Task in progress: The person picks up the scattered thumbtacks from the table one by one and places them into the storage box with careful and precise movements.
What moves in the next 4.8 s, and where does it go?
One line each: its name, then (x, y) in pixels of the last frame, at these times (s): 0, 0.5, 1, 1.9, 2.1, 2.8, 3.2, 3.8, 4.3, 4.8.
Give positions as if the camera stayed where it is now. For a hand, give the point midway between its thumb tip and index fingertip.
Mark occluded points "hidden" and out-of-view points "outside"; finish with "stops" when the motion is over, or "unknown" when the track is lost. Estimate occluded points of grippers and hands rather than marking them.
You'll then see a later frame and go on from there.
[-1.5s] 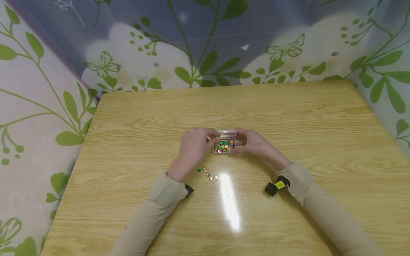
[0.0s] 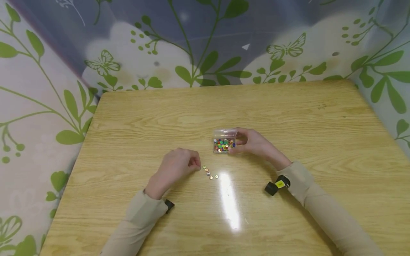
left hand: (200, 165) (198, 154) (213, 142) (217, 137) (216, 136) (207, 156) (205, 165) (205, 150) (215, 143) (215, 150)

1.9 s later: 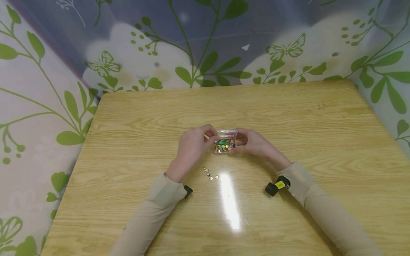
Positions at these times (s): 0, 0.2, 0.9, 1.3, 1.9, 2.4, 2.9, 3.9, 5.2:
left hand: (217, 137) (216, 137) (207, 157) (205, 166) (205, 150) (215, 144) (215, 150) (208, 152) (219, 138)

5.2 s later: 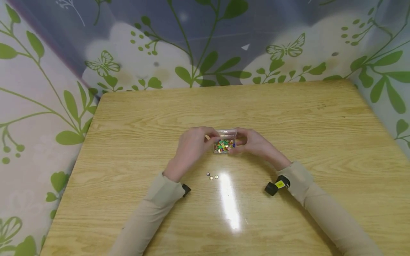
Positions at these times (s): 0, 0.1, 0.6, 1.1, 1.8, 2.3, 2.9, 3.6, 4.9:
left hand: (219, 138) (217, 139) (210, 159) (208, 171) (210, 164) (211, 148) (226, 141) (220, 149) (210, 164)

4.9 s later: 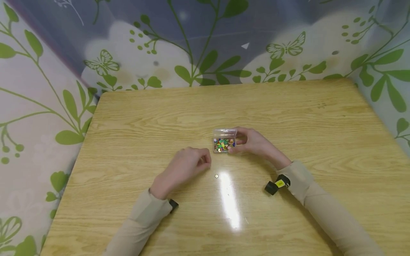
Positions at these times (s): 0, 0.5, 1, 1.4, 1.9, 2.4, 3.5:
left hand: (210, 163) (210, 151) (217, 138) (213, 139) (219, 161) (217, 174) (222, 145)

